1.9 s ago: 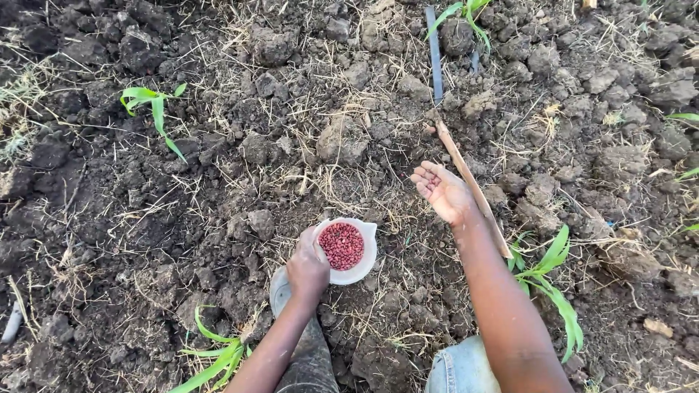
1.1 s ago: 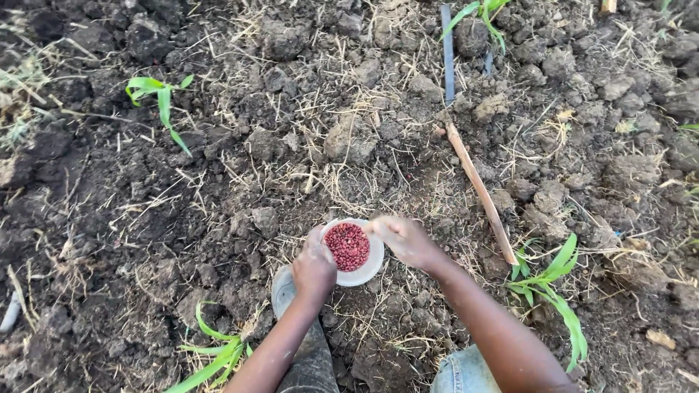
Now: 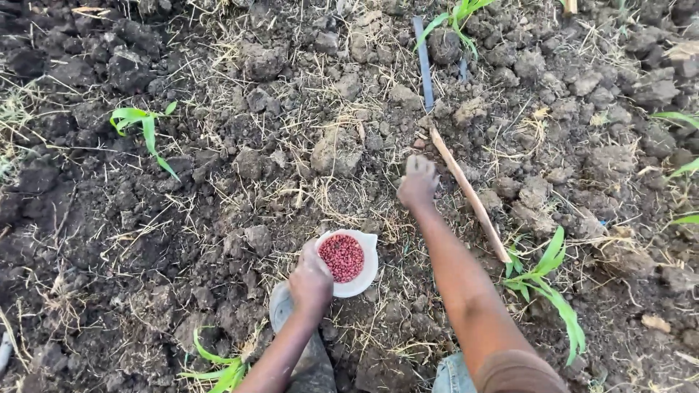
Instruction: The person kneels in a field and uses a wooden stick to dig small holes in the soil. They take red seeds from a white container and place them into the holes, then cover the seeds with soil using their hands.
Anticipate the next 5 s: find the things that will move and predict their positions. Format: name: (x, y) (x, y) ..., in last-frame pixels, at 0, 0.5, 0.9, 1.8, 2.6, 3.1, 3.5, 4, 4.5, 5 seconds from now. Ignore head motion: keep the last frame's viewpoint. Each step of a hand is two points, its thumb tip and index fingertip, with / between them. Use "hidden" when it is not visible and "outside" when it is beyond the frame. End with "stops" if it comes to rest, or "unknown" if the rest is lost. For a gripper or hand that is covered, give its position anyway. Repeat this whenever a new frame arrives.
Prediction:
white plastic jug of red seeds: (346, 262) (347, 263) (343, 269) (538, 272) (350, 341) outside hidden hidden (10, 157) (224, 148)
wooden digging stick: (470, 193) (465, 188) (471, 222) (470, 248) (458, 332) hidden hidden hidden outside outside
left hand: (321, 261)/(322, 246) (324, 258)/(321, 250) (320, 294)/(325, 305) (553, 357)/(524, 358) outside/(363, 378) outside unknown
right hand: (403, 177)/(412, 156) (453, 202)/(462, 181) (468, 251)/(471, 241) (483, 262)/(479, 259) (474, 376)/(480, 384) unknown

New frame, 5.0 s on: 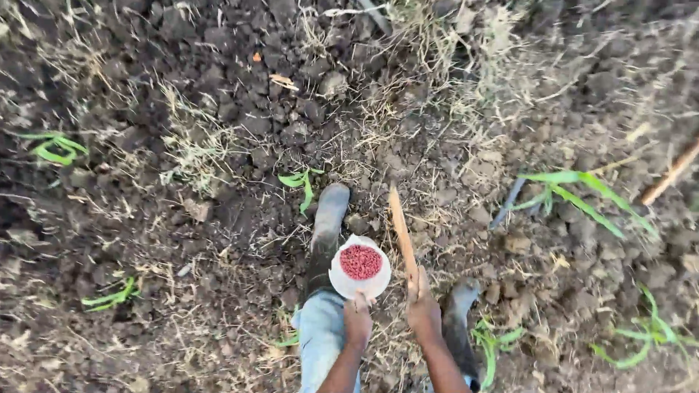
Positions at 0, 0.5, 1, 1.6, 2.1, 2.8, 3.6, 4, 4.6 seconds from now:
white plastic jug of red seeds: (360, 269) (350, 250) (351, 228) (339, 234) (345, 229) (349, 226) (357, 233) (350, 229) (351, 226)
wooden digging stick: (410, 260) (396, 221) (417, 225) (408, 247) (400, 216) (501, 164) (436, 235) (431, 236) (413, 232)
large round soil clod: hidden hidden (408, 132) (389, 158) (342, 130) stops
left hand: (359, 299)/(364, 302) (357, 273)/(354, 274) (357, 254)/(361, 257) (348, 255)/(356, 253) (352, 247)/(362, 250) (356, 247)/(366, 250) (362, 251)/(366, 253) (358, 254)/(361, 253) (357, 244)/(361, 246)
right hand: (409, 289)/(426, 269) (411, 259)/(413, 245) (428, 280)/(422, 260) (417, 278)/(420, 265) (414, 256)/(415, 242) (460, 204)/(476, 210) (448, 259)/(452, 267) (435, 257)/(440, 259) (411, 245)/(418, 227)

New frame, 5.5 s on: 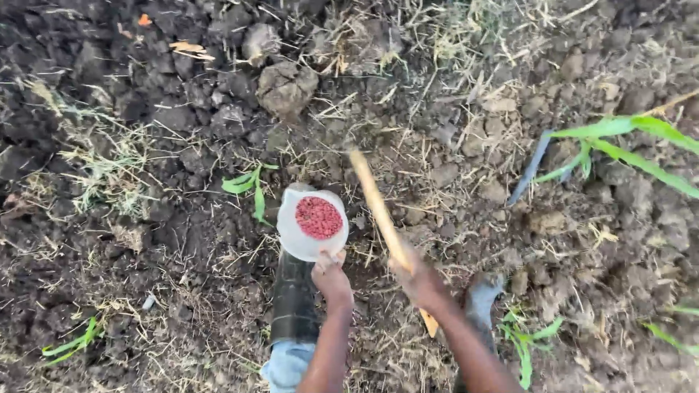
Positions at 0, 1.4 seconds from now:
white plastic jug of red seeds: (313, 224) (300, 218)
wooden digging stick: (394, 242) (373, 236)
right hand: (398, 257)/(407, 232) (370, 248)/(375, 237)

